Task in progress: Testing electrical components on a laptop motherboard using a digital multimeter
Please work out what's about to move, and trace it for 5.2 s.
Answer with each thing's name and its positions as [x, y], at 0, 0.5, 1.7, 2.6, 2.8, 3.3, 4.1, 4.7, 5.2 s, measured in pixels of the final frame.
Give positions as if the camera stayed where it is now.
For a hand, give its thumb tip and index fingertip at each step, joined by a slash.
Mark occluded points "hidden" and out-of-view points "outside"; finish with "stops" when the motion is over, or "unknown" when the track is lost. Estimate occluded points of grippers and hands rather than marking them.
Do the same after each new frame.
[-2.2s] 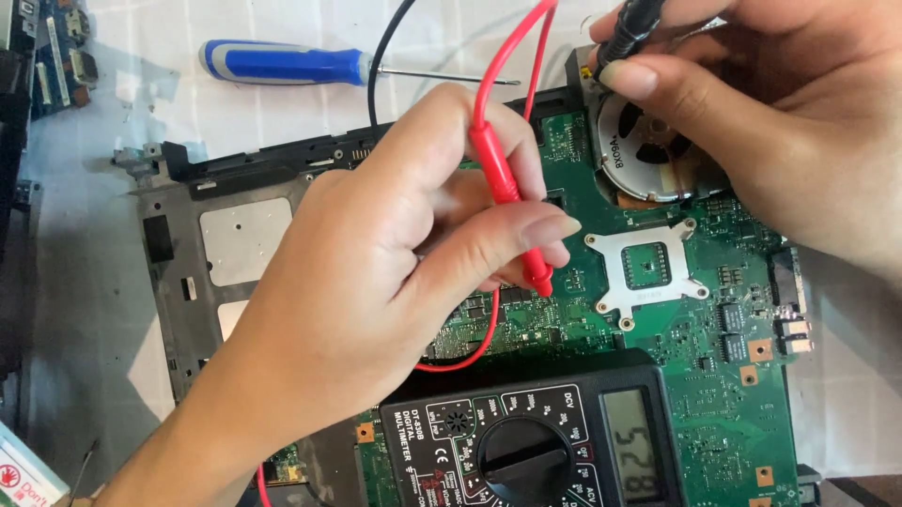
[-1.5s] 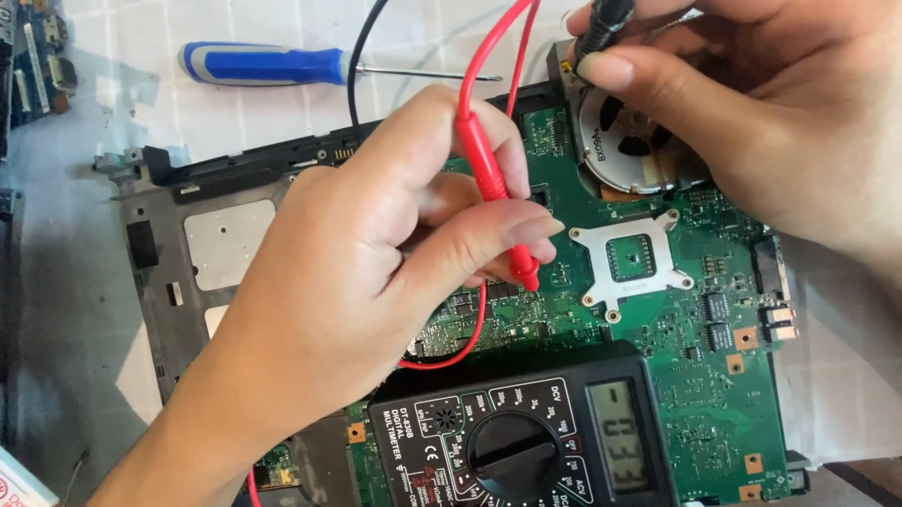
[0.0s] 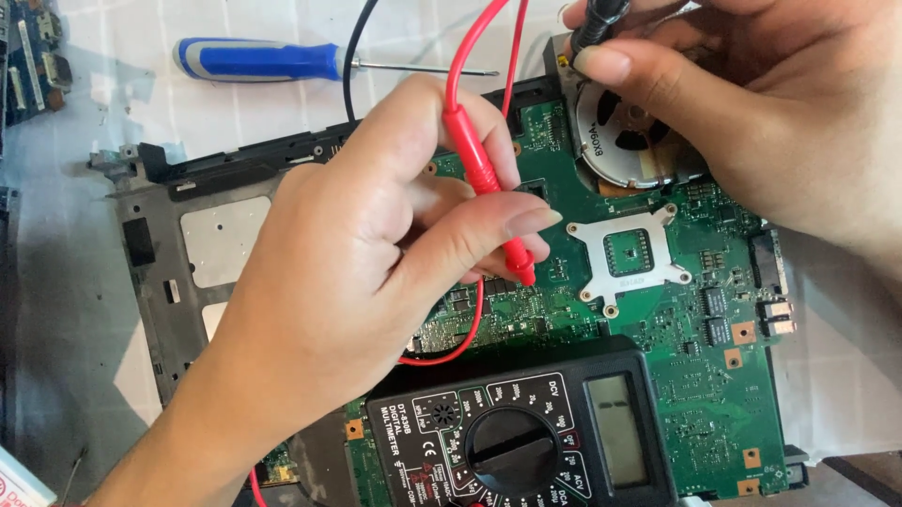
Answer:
left hand: [533, 202]/[486, 189] [538, 202]/[489, 190] [532, 200]/[483, 190] [540, 210]/[493, 197] [543, 211]/[496, 199] [544, 211]/[502, 200] [538, 201]/[503, 195] [537, 194]/[496, 188] [532, 194]/[498, 190]
right hand: [595, 52]/[597, 18] [597, 50]/[602, 19] [600, 55]/[613, 25] [603, 53]/[618, 29] [604, 52]/[618, 28] [599, 53]/[605, 20] [601, 50]/[603, 18] [600, 51]/[605, 22] [599, 51]/[607, 26]

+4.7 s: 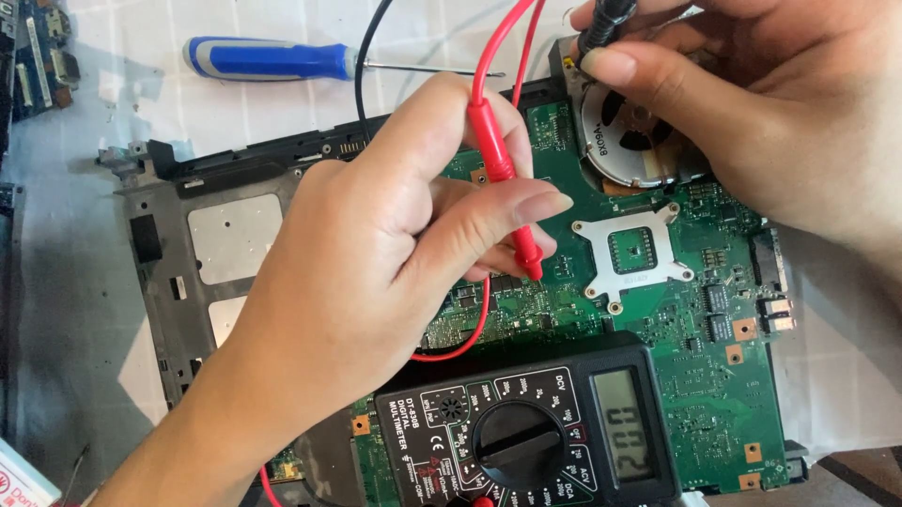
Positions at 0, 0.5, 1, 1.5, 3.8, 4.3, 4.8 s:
right hand: [603, 55]/[608, 26] [602, 55]/[610, 30] [600, 55]/[611, 26] [608, 55]/[620, 30] stops

